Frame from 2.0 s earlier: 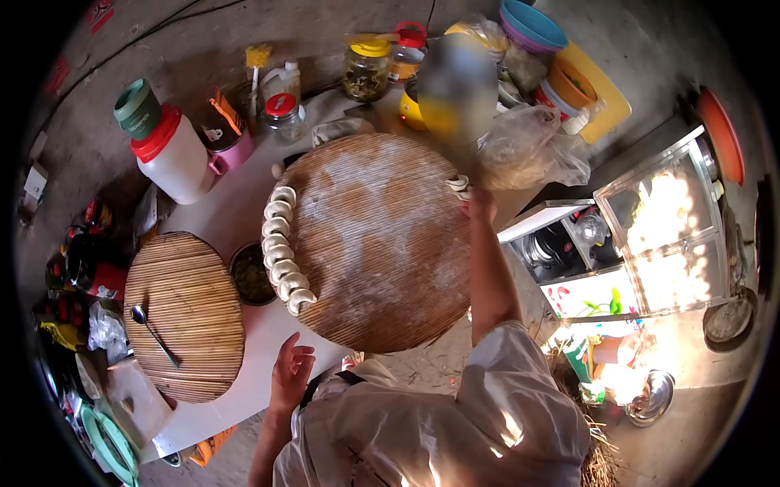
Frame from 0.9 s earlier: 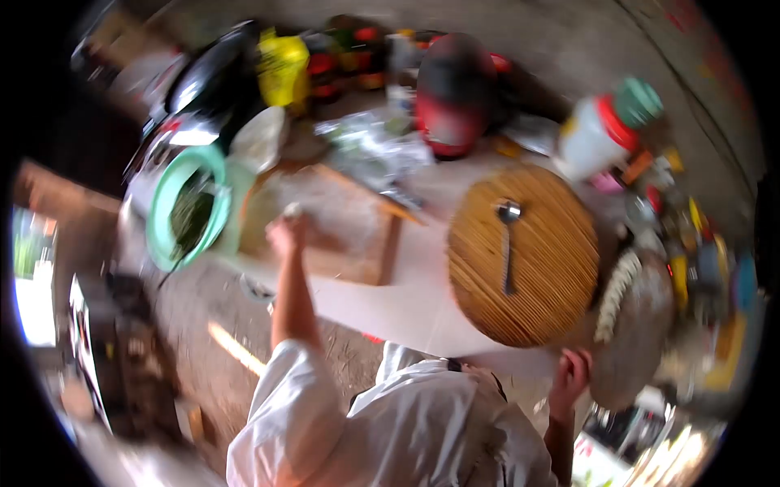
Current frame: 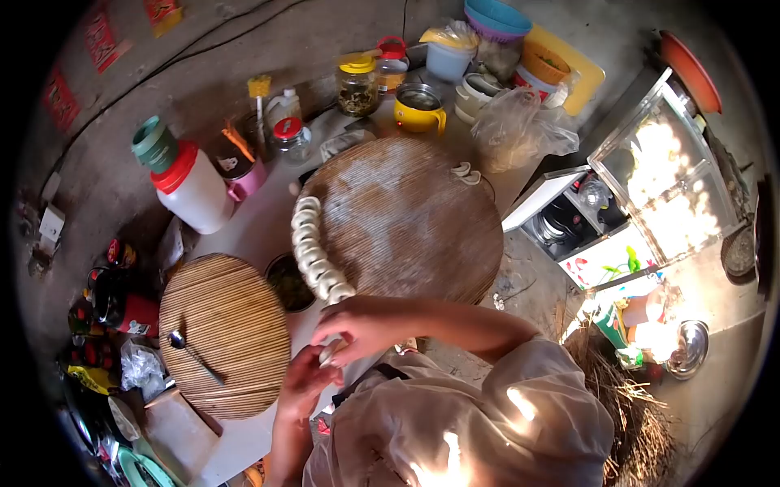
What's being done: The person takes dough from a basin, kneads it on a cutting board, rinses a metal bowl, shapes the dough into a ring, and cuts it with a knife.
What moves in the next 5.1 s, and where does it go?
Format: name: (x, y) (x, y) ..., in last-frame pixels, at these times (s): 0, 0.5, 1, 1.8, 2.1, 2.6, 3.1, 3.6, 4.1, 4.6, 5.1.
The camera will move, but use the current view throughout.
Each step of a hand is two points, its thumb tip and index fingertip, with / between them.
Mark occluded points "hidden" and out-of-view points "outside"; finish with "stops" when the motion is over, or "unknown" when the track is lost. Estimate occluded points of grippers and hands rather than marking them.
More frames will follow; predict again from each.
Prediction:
white dumpling: (330, 352) (452, 172) (450, 158) (455, 158) (455, 158) (455, 158) (455, 158) (455, 158) hidden hidden hidden
round yellow bamboo lid: (224, 335) (224, 335) (224, 335) (224, 335) (224, 335) (222, 345) (191, 405) (206, 434) (204, 452) (204, 428) (208, 428)
piece of white dough: hidden hidden hidden hidden hidden hidden hidden (242, 329) (257, 317) (258, 319) (261, 343)
left hand: (332, 373)/(332, 353) (409, 283)/(414, 273) (382, 307)/(385, 300) (356, 333)/(355, 324) (233, 411)/(217, 417) (223, 410)/(220, 405) (202, 481)/(194, 474) outside outside (222, 479)/(224, 477) (221, 478)/(233, 481)
right hand: (341, 362)/(315, 342) (448, 184)/(445, 176) (450, 166)/(447, 158) (414, 165)/(417, 160) (311, 318)/(298, 300) (285, 332)/(286, 319) (232, 416)/(228, 402) (245, 316)/(246, 316) (248, 304)/(238, 293) (242, 318)/(241, 300) (248, 336)/(258, 332)

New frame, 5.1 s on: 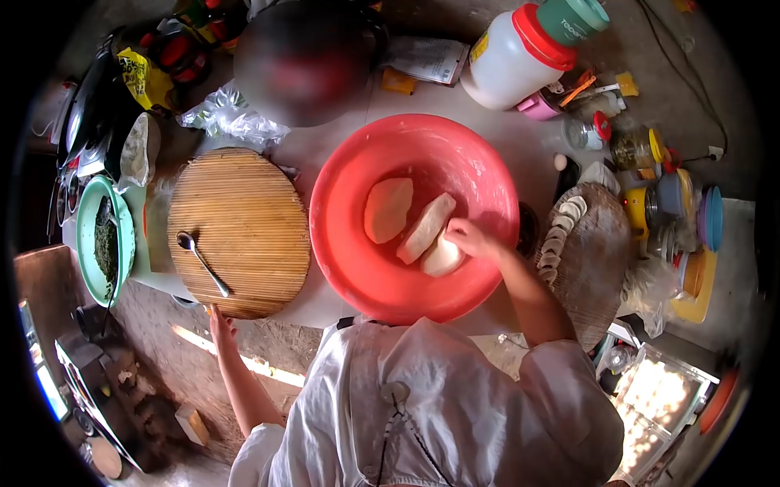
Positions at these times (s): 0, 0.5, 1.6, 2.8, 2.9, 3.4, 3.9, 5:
round yellow bamboo lid: (239, 233) (235, 233) (235, 233) (235, 235) (236, 239) (204, 261) (411, 235) (397, 232)
piece of white dough: (445, 252) (429, 256) (390, 217) (179, 320) (171, 323) (141, 362) (183, 294) (181, 237)
left hand: (213, 302)/(218, 307) (304, 231)/(285, 211) (314, 226)/(308, 214) (173, 341)/(175, 320) (167, 344)/(168, 324) (144, 386)/(138, 364) (172, 308)/(176, 295) (150, 239)/(150, 230)
right hand: (443, 236)/(449, 239) (438, 235)/(442, 243) (410, 233)/(407, 197) (285, 255)/(311, 241) (289, 252)/(295, 243) (296, 303)/(287, 292) (480, 311)/(466, 296) (195, 239)/(202, 224)

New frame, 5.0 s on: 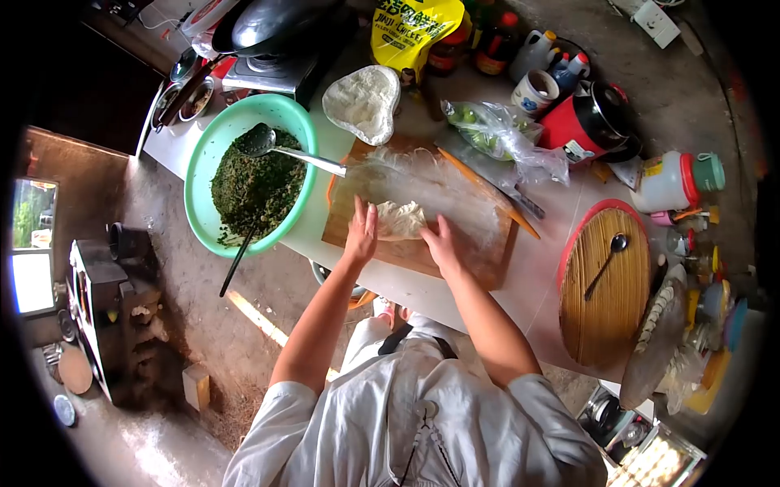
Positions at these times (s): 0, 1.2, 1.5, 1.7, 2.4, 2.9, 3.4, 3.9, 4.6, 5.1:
piece of white dough: (399, 220) (402, 218) (431, 212) (430, 211) (419, 193) (415, 231) (407, 182) (420, 224) (437, 216) (418, 201)
left hand: (373, 207)/(355, 195) (376, 228)/(355, 187) (310, 199)/(359, 192) (319, 198)/(363, 196) (374, 219)/(360, 191) stops
right hand: (418, 230)/(427, 218) (407, 225)/(412, 205) (425, 206)/(430, 196) (425, 220)/(434, 211) (407, 192)/(410, 164) (416, 242)/(403, 218) (387, 168)/(410, 144) (412, 233)/(412, 203) (458, 202)/(448, 195) (422, 214)/(437, 190)

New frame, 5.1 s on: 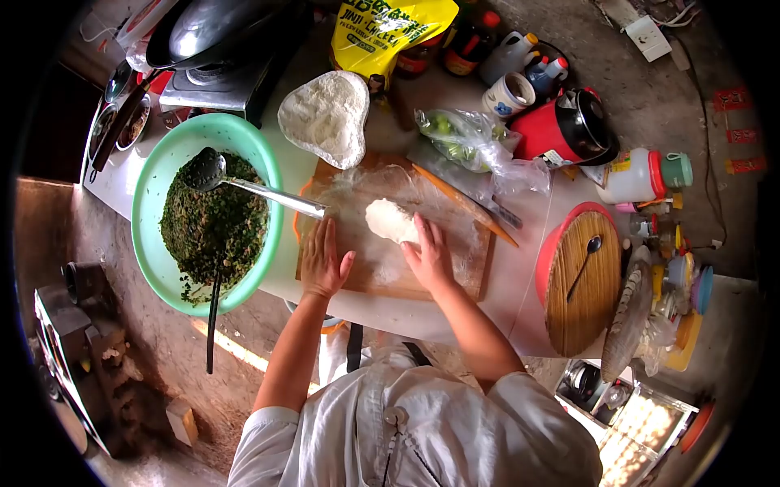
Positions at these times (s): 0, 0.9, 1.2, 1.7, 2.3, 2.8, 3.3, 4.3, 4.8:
piece of white dough: (394, 223) (394, 241) (388, 233) (380, 231) (386, 228) (387, 229) (387, 229) (353, 184) (376, 240)
right hand: (405, 243)/(419, 215) (373, 200)/(382, 196) (379, 200)/(385, 202) (367, 212)/(375, 200) (353, 179)/(357, 177) (390, 266)/(395, 278) (453, 372)/(457, 370) (350, 189)/(378, 169) (374, 256)/(372, 228)

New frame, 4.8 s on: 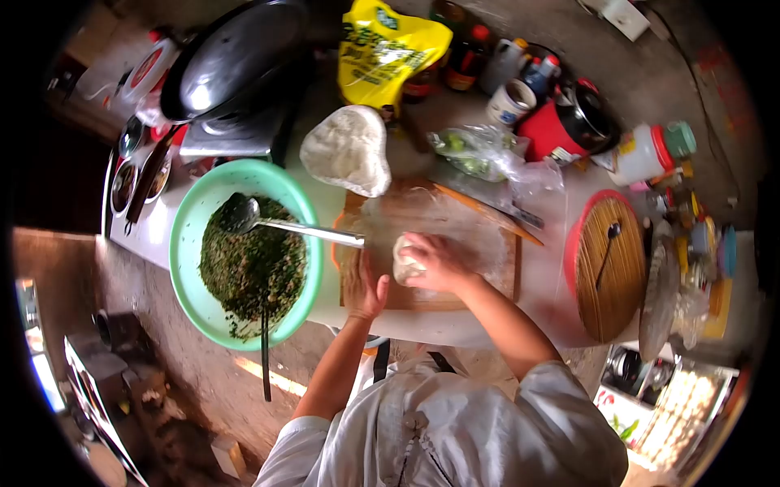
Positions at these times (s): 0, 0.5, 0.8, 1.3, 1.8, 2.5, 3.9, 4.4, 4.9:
piece of white dough: (411, 259) (430, 240) (430, 240) (458, 212) (459, 259) (443, 252) (425, 251) (411, 279) (426, 257)
left hand: (388, 276)/(362, 249) (389, 274)/(367, 248) (423, 275)/(395, 241) (472, 228)/(454, 190) (463, 278)/(460, 245) (434, 296)/(417, 263) (410, 296)/(403, 274) (408, 296)/(401, 265) (410, 276)/(399, 261)
right hand: (411, 275)/(406, 249) (505, 226)/(512, 212) (499, 217)/(502, 204) (504, 213)/(512, 201) (512, 216)/(521, 200) (435, 235)/(443, 231) (408, 220)/(419, 224) (403, 261)/(409, 259) (464, 226)/(455, 231)

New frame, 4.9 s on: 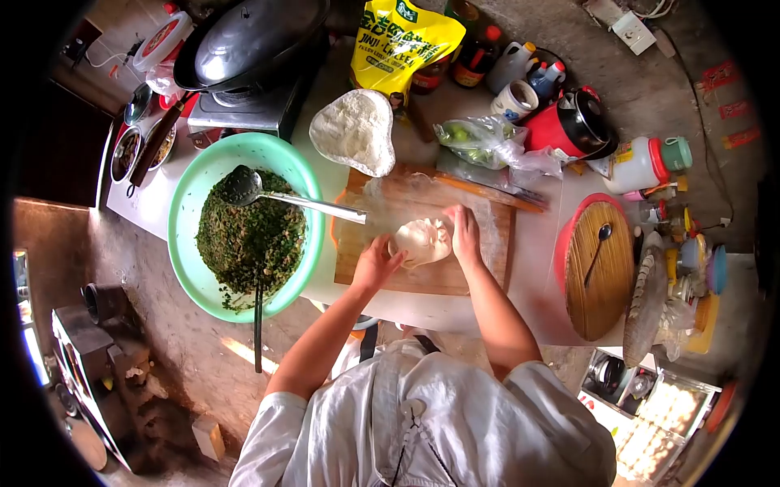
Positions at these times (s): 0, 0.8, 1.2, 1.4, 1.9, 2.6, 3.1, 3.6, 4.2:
piece of white dough: (422, 241) (399, 236) (395, 252) (404, 238) (395, 262) (405, 232) (391, 235) (395, 231) (392, 188)
left hand: (406, 257)/(395, 242) (397, 264)/(386, 261) (390, 261)/(383, 253) (387, 256)/(380, 247) (385, 270)/(382, 245) (385, 245)/(381, 247) (396, 266)/(384, 268) (391, 265)/(383, 246) (380, 200)/(369, 181)
right hand: (462, 213)/(452, 218) (388, 198)/(397, 204) (391, 236)/(399, 235) (387, 212)/(394, 214) (395, 254)/(404, 246) (434, 208)/(428, 211) (375, 222)/(384, 222) (389, 222)/(395, 206) (404, 193)/(408, 192)

